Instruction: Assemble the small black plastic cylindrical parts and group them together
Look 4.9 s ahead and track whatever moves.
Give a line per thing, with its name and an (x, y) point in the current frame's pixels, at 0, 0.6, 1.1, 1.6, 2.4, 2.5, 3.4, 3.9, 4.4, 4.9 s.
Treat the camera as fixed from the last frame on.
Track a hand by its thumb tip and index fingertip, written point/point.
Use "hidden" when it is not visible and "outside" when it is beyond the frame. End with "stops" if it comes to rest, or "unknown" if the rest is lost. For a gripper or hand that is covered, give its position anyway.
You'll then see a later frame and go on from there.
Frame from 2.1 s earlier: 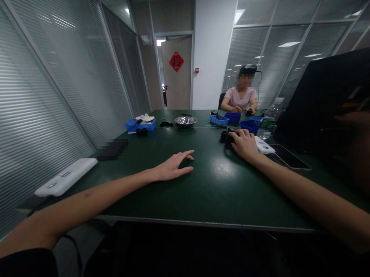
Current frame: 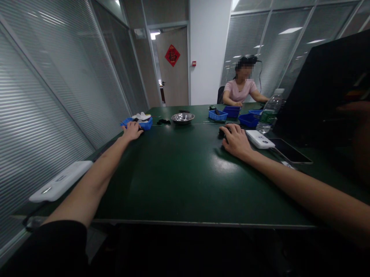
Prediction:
black plastic cylindrical part: (140, 129) (177, 150) (183, 172) (186, 171) (186, 167) stops
left hand: (143, 130)/(141, 128) (180, 152)/(182, 151) (194, 184)/(192, 165) (191, 177)/(193, 168) (191, 175)/(193, 166) (191, 175)/(192, 167) (191, 174)/(192, 166) (191, 173)/(193, 164) stops
right hand: (225, 140)/(220, 128) (210, 148)/(205, 142) (192, 180)/(195, 170) (201, 175)/(197, 167) (196, 173)/(192, 164) (196, 171)/(194, 164) (196, 173)/(193, 167) (197, 171)/(193, 164) stops

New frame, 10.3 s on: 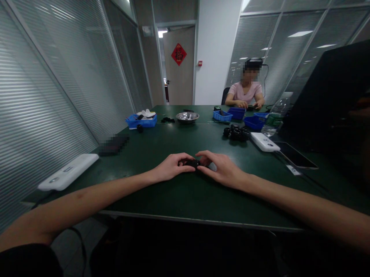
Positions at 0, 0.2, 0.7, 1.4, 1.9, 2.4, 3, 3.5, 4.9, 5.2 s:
small black plastic cap: hidden hidden hidden hidden hidden hidden hidden hidden (207, 147) (197, 158)
left hand: (195, 169)/(196, 162) (194, 169)/(196, 163) (195, 169)/(196, 163) (195, 171)/(200, 162) (194, 173)/(198, 164) (194, 176)/(199, 163) stops
right hand: (200, 170)/(196, 157) (200, 170)/(195, 159) (202, 172)/(195, 161) (198, 172)/(197, 161) (198, 172)/(193, 161) (197, 173)/(191, 159) (197, 173)/(191, 162) (197, 171)/(193, 160) (208, 145)/(206, 149) (201, 161)/(197, 154)

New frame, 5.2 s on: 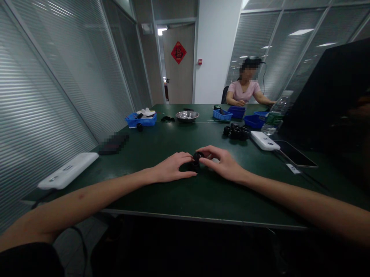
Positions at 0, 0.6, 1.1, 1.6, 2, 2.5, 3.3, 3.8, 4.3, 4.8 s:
black plastic cylindrical part: (193, 166) (193, 165) (219, 138) (219, 136) (218, 137) (220, 138) (225, 135) (228, 134) stops
black plastic cylindrical part: (139, 127) (139, 127) (139, 127) (139, 127) (139, 127) (139, 127) (139, 127) (139, 127) (139, 127) (150, 130)
left hand: (196, 175)/(198, 165) (197, 174)/(198, 160) (195, 172)/(196, 156) (195, 172)/(197, 157) (196, 172)/(197, 157) (195, 171)/(197, 158) (194, 171)/(197, 158) (194, 171)/(197, 159) (180, 150)/(182, 147) (147, 130)/(141, 122)
right hand: (201, 160)/(197, 153) (200, 170)/(191, 161) (223, 141)/(221, 137) (224, 141)/(222, 137) (223, 142)/(216, 129) (217, 141)/(215, 137) (221, 136)/(220, 131) (227, 141)/(223, 135) (230, 137)/(223, 130) (230, 138)/(223, 130)

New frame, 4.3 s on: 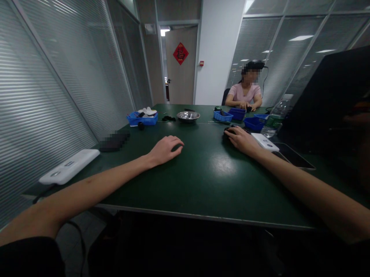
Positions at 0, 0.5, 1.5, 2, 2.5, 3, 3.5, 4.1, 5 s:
black plastic cylindrical part: (141, 126) (152, 129) (175, 136) (196, 165) (199, 165) (202, 162) (198, 159) stops
left hand: (181, 149)/(183, 146) (148, 129)/(143, 121) (176, 138)/(175, 139) (199, 176)/(198, 171) (199, 181)/(196, 176) (201, 173)/(199, 167) (204, 171)/(197, 162) (203, 172)/(198, 161) (201, 170)/(201, 165)
right hand: (230, 139)/(223, 131) (230, 139)/(223, 131) (229, 139)/(222, 132) (208, 155)/(202, 156) (199, 172)/(200, 166) (197, 173)/(200, 166) (201, 167)/(194, 157) (201, 164)/(198, 157) (206, 164)/(195, 160)

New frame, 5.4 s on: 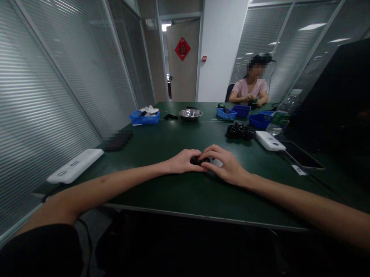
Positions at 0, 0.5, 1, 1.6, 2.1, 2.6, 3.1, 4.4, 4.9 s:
left hand: (208, 171)/(204, 165) (207, 171)/(207, 163) (207, 170)/(206, 163) (207, 169)/(207, 160) (206, 169)/(208, 158) (206, 168)/(208, 158) (206, 168)/(207, 158) (205, 168)/(207, 158) (202, 169)/(204, 162)
right hand: (205, 164)/(200, 161) (204, 165)/(204, 159) (206, 165)/(204, 159) (205, 165)/(203, 155) (205, 165)/(203, 153) (206, 163)/(201, 154) (206, 165)/(200, 154) (203, 165)/(201, 154) (204, 164)/(202, 158)

